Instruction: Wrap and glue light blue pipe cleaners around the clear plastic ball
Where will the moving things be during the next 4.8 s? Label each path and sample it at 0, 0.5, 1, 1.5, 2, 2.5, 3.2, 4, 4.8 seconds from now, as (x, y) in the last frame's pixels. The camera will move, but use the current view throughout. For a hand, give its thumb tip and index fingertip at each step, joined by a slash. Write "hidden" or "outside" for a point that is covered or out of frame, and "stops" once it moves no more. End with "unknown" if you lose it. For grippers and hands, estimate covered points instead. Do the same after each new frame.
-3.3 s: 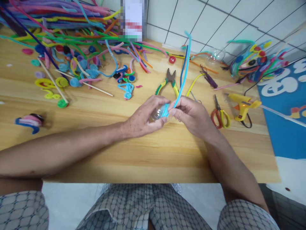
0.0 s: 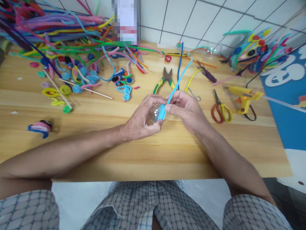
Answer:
clear plastic ball with light blue band: (158, 113) (157, 112) (163, 118) (163, 119) (162, 114) (162, 114) (159, 110) (159, 105) (158, 107)
light blue pipe cleaner: (179, 82) (176, 85) (172, 90) (173, 95) (173, 87) (170, 88) (162, 84) (164, 81) (165, 82)
left hand: (163, 123)/(167, 105) (160, 121)/(167, 104) (162, 115)/(165, 106) (161, 112)/(166, 105) (162, 129)/(169, 105) (162, 124)/(171, 104) (161, 118)/(168, 100) (160, 112)/(161, 96) (161, 116)/(163, 101)
right hand: (161, 107)/(168, 101) (184, 112)/(186, 107) (169, 102)/(169, 101) (172, 99)/(164, 94) (166, 104)/(161, 96) (166, 104)/(160, 98) (161, 115)/(159, 91) (157, 118)/(158, 92) (164, 107)/(162, 98)

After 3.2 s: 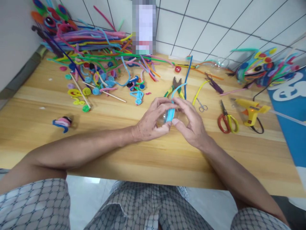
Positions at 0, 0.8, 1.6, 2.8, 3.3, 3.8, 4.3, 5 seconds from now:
light blue pipe cleaner: (174, 93) (176, 90) (177, 91) (179, 91) (181, 90) (178, 90) stops
yellow hot glue gun: (252, 109) (252, 109) (252, 109) (252, 109) (252, 108) (242, 104) (210, 114) (209, 117)
left hand: (170, 124)/(178, 108) (171, 117)/(172, 103) (171, 121)/(174, 108) (169, 125)/(176, 105) (169, 124)/(175, 105) (171, 124)/(175, 104) (171, 123)/(178, 106) (171, 123)/(177, 107)
right hand: (171, 121)/(170, 98) (165, 123)/(169, 99) (174, 114)/(172, 105) (187, 109)/(188, 104) (241, 118)/(251, 118) (220, 112)/(225, 116) (192, 115)/(202, 113) (197, 120)/(204, 114)

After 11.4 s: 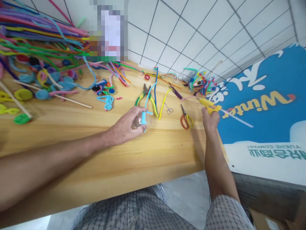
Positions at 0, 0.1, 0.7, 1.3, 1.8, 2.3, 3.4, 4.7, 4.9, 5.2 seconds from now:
clear plastic ball with light blue band: (142, 120) (142, 120) (144, 127) (144, 125) (143, 121) stops
light blue pipe cleaner: (149, 94) (149, 94) (147, 103) (152, 109) (175, 74) (163, 82) (162, 96) (156, 100) (153, 102) (149, 105)
yellow hot glue gun: (209, 106) (206, 109) (200, 112) stops
left hand: (144, 125)/(148, 112) (143, 126)/(149, 113) (144, 133)/(154, 118) (145, 132)/(153, 116) (144, 129)/(150, 112) (145, 128)/(152, 113) (145, 129)/(152, 113) (144, 129)/(151, 113) (144, 129)/(152, 112) (145, 130)/(152, 110)
right hand: (203, 108)/(203, 109) (200, 111)/(201, 112) (175, 121)/(177, 127) (156, 121)/(160, 122) (149, 116)/(153, 114) (145, 120)/(150, 117) (144, 117)/(151, 118) (143, 117)/(150, 118) (143, 117)/(150, 118) (143, 118)/(150, 114)

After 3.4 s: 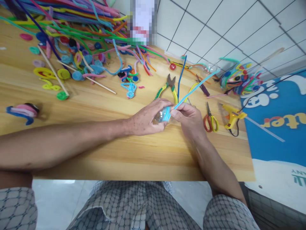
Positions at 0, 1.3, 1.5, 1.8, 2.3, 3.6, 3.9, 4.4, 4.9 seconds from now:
light blue pipe cleaner: (194, 89) (185, 93) (180, 95) (174, 98) (171, 108) (174, 95) (175, 95) (176, 95) (181, 94)
left hand: (164, 123)/(175, 107) (164, 123)/(174, 107) (163, 123)/(176, 106) (164, 125)/(178, 104) (165, 125)/(178, 110) (166, 112)/(169, 103) (164, 111)/(169, 103) (165, 112)/(169, 102) (166, 115)/(169, 102)
right hand: (168, 111)/(173, 113) (166, 110)/(172, 113) (166, 110)/(172, 113) (165, 111)/(173, 108) (172, 108)/(171, 102) (157, 122)/(166, 101) stops

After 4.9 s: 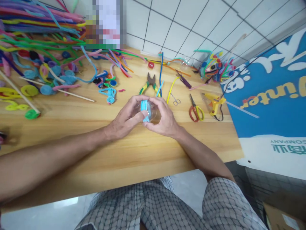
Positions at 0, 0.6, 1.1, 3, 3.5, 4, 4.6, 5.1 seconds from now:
left hand: (148, 114)/(149, 101) (149, 116)/(152, 101) (145, 114)/(153, 100) (150, 123)/(153, 104) (148, 123)/(153, 106) (149, 123)/(154, 106) (148, 121)/(153, 106) (147, 118)/(150, 103)
right hand: (143, 122)/(145, 99) (144, 123)/(146, 100) (143, 123)/(148, 100) (177, 117)/(166, 127) unknown

